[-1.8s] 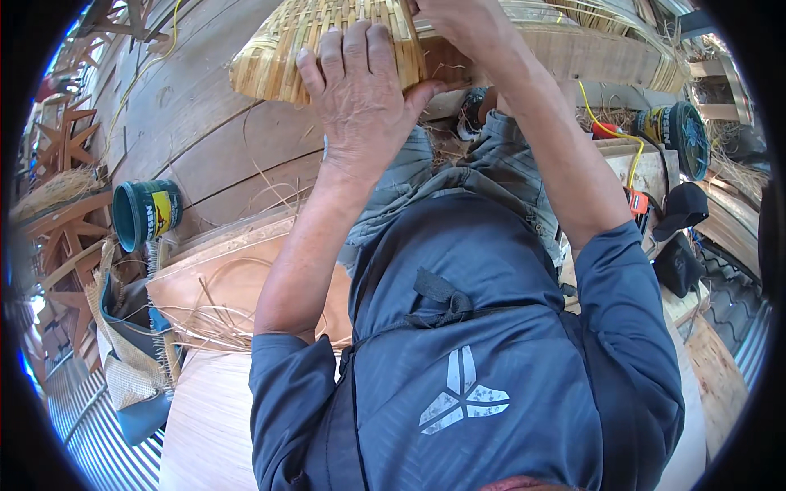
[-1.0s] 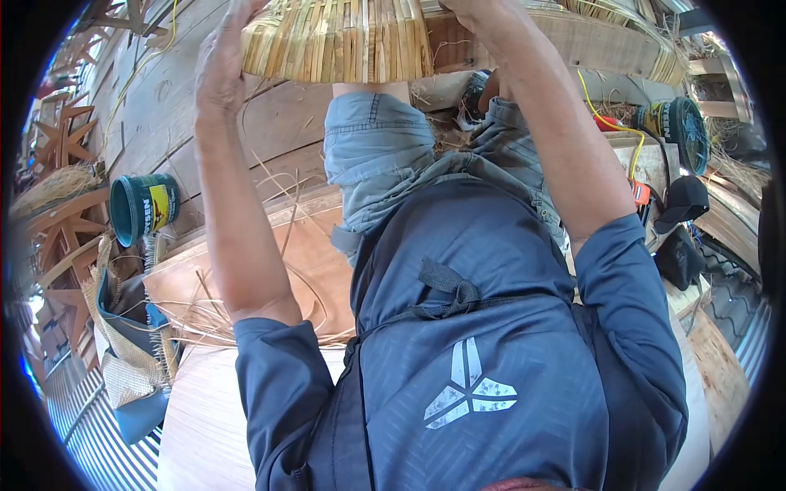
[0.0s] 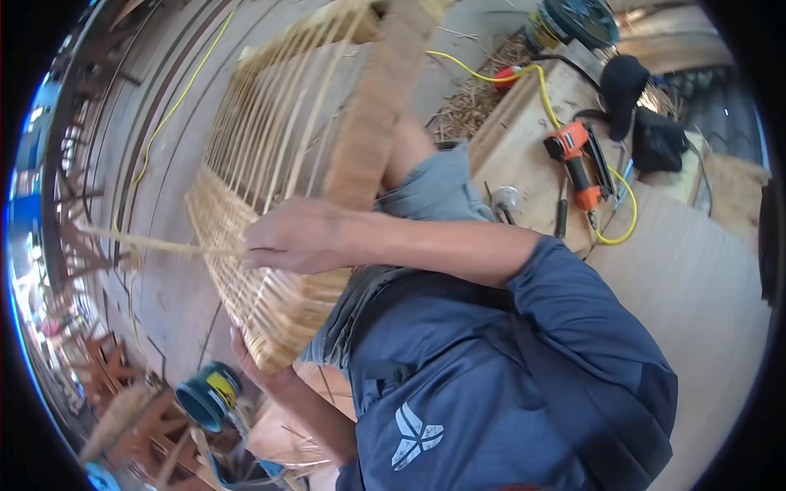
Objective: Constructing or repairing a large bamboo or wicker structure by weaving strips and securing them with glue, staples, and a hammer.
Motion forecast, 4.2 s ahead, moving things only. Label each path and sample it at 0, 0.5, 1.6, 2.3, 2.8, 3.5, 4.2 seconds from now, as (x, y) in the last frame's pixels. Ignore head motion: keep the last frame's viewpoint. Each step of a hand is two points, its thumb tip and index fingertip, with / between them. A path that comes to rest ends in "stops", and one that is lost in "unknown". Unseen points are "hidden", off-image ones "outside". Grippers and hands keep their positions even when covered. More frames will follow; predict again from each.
wooden frame with woven wicker panel: (289, 172) (259, 254) (295, 211) (293, 172) (302, 173) stops
long thin bamboo strip: (172, 245) hidden (291, 213) (253, 190) (349, 295) (336, 131) (356, 166)
left hand: (233, 331)/(243, 304) (299, 338)/(296, 326) (399, 333)/(401, 293) (391, 299)/(380, 267) (493, 279)/(486, 237) (438, 234)/(450, 237) (314, 145)/(313, 143)
right hand: (251, 268)/(266, 254) (219, 174)/(226, 176) (369, 197)/(360, 161) (288, 201)/(294, 179) (60, 103)/(81, 122) (387, 194)/(387, 188) (393, 186)/(392, 177)

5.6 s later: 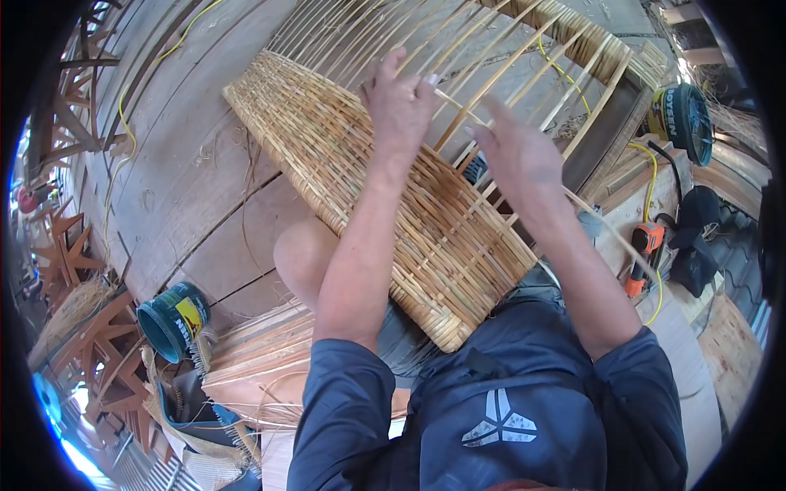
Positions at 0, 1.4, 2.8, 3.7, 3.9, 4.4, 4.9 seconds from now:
wooden frame with woven wicker panel: (424, 141) (424, 141) (424, 141) (441, 169) (453, 186) (386, 173) (402, 169)
long thin bamboo strip: (473, 117) (363, 50) (456, 68) (399, 232) stops
claw hammer with dark handle: hidden hidden hidden hidden (595, 313) (574, 296) (585, 280)
left hand: (436, 89)/(435, 96) (340, 30)/(352, 44) (333, 74)/(323, 79) (367, 208)/(350, 162) (366, 300)/(334, 247) (295, 280)/(276, 250) (314, 236)/(327, 189)
right hand: (477, 129)/(492, 123) (383, 58)/(395, 69) (641, 204)/(627, 217) (565, 268)/(565, 249) (620, 250)/(618, 244) (603, 256)/(603, 251) (583, 285)/(584, 279)

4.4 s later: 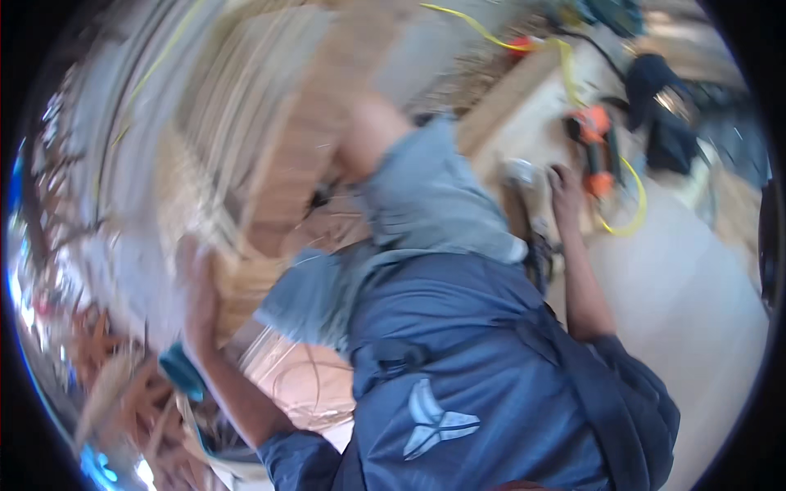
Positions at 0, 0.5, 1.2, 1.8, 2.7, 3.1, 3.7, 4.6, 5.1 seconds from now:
wooden frame with woven wicker panel: (252, 160) (266, 149) (256, 163) stops
small clear plastic glue cup: (518, 173) (518, 173) (518, 173) (529, 167) (403, 189) (403, 197) (395, 200) (394, 201) (353, 258)
thin glue applicator stick: (511, 178) (511, 178) (511, 178) (511, 178) (511, 178) (527, 163) (449, 199) (451, 178) (407, 228)
claw hammer with dark handle: (534, 227) (540, 205) (566, 228) (567, 225) (570, 213) stops
left hand: (201, 257)/(193, 241) (208, 222)/(209, 186) (339, 325)/(338, 291) (390, 298)/(390, 258) (429, 213)/(382, 159) (432, 219)/(393, 167) (410, 206)/(379, 165) (410, 210)/(369, 162) (400, 258)/(348, 219)
right hand: (552, 173)/(553, 168) (539, 211)/(541, 205) (572, 198)/(573, 193) (528, 173)/(551, 144) (539, 183)/(543, 178) (529, 170)/(530, 162) (436, 205)/(434, 193) (426, 194)/(418, 197) (415, 228)/(391, 222)

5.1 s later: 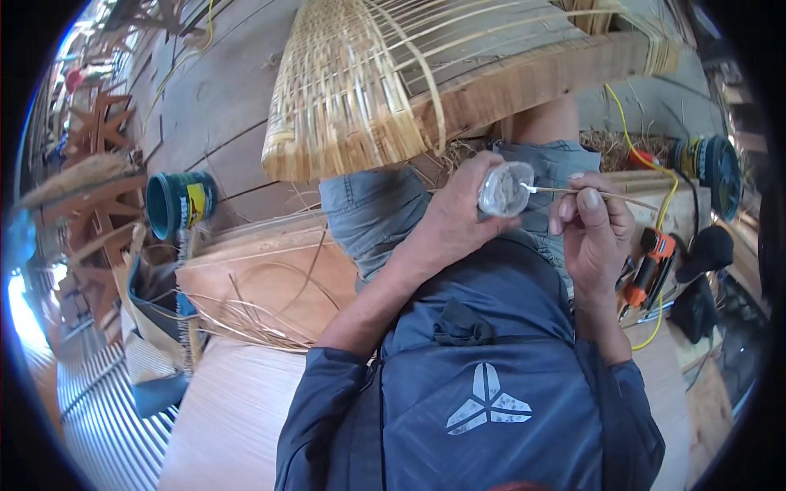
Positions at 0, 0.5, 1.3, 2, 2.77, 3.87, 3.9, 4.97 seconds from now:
wooden frame with woven wicker panel: (424, 74) (424, 74) (424, 74) (424, 74) (426, 90) (466, 66) (477, 66) (518, 97)
long thin bamboo strip: (418, 61) (418, 61) (418, 61) (418, 61) (455, 108) (542, 76) stops
small clear plastic glue cup: (505, 189) (318, 235) (299, 288) (337, 291) stops
thin glue applicator stick: (583, 193) (487, 142) (471, 126) (466, 91) (428, 91) (674, 255) (675, 258) (255, 145)
left hand: (514, 223)/(500, 161) (337, 241)/(296, 223) (307, 279)/(289, 283) (348, 289)/(324, 292) (330, 315)/(315, 307) (361, 153)/(389, 151) (379, 161)/(407, 160) (323, 218)/(338, 208)
right hand: (592, 196)/(571, 181) (466, 139)/(457, 122) (451, 129)/(443, 114) (446, 74)/(461, 86) (411, 61)/(439, 85) (674, 242)/(669, 241) (675, 244)/(670, 242) (309, 205)/(246, 173)

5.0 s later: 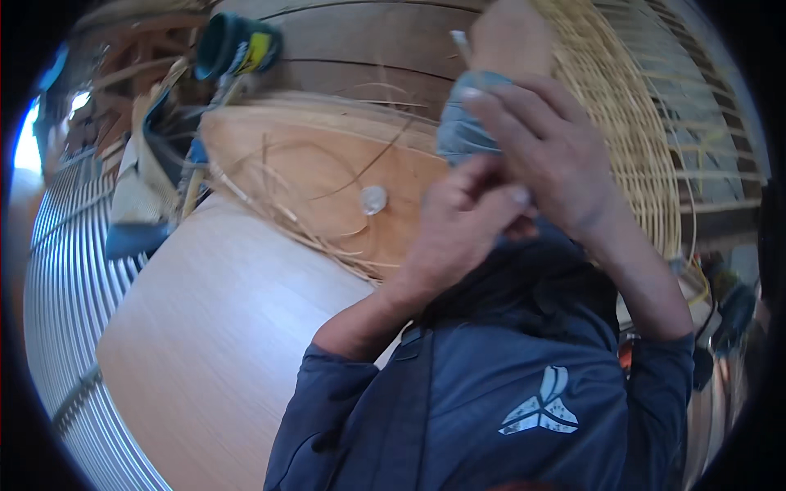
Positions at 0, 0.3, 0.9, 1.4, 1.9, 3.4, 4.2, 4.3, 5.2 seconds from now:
wooden frame with woven wicker panel: (651, 129) (651, 129) (651, 129) (651, 129) (651, 129) (701, 241) (699, 238) (701, 238) (702, 223)
long thin bamboo strip: (688, 184) (688, 184) (688, 184) (688, 184) (688, 184) (693, 198) (690, 189) (692, 190) (704, 188)
thin glue applicator stick: (469, 64) (425, 166) (395, 234) (392, 241) hidden hidden hidden hidden hidden
claw hammer with dark handle: (581, 329) (581, 329) (581, 329) (581, 329) (581, 329) (581, 329) (581, 329) (581, 329) (598, 326)
left hand: (516, 186)/(523, 180) (471, 208)/(478, 182) (386, 225)/(383, 230) (384, 249)/(377, 257) (413, 188)/(388, 209) (670, 241)/(668, 232) (666, 235)/(661, 224) (668, 236)/(663, 227) (684, 232)/(680, 221)
right hand: (502, 162)/(471, 95) (475, 216)/(466, 162) (653, 295)/(663, 275) (671, 279)/(677, 266) (670, 281)/(671, 271) (639, 260)/(656, 251) (633, 266)/(664, 266) (635, 266)/(665, 266) (622, 340)/(626, 346)

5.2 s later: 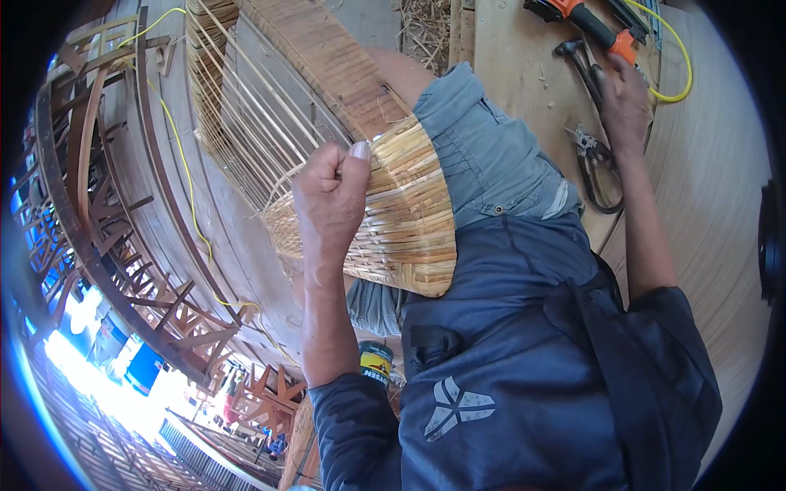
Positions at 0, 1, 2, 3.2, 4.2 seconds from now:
wooden frame with woven wicker panel: (319, 141) (320, 150) (311, 167) (312, 187) (365, 154)
long thin bamboo strip: (285, 178) (294, 182) (294, 182) (359, 144) (371, 145)
claw hammer with dark handle: (596, 98) (529, 138) (589, 138) (461, 168) hidden
left hand: (359, 150)/(350, 181) (374, 164)/(361, 193) (378, 167)/(364, 186) (273, 210)/(270, 204) (261, 204)/(267, 205)
right hand: (603, 74)/(612, 58) (532, 153)/(539, 164) (589, 148)/(599, 157) (428, 199)/(399, 147) (447, 165)/(432, 102)

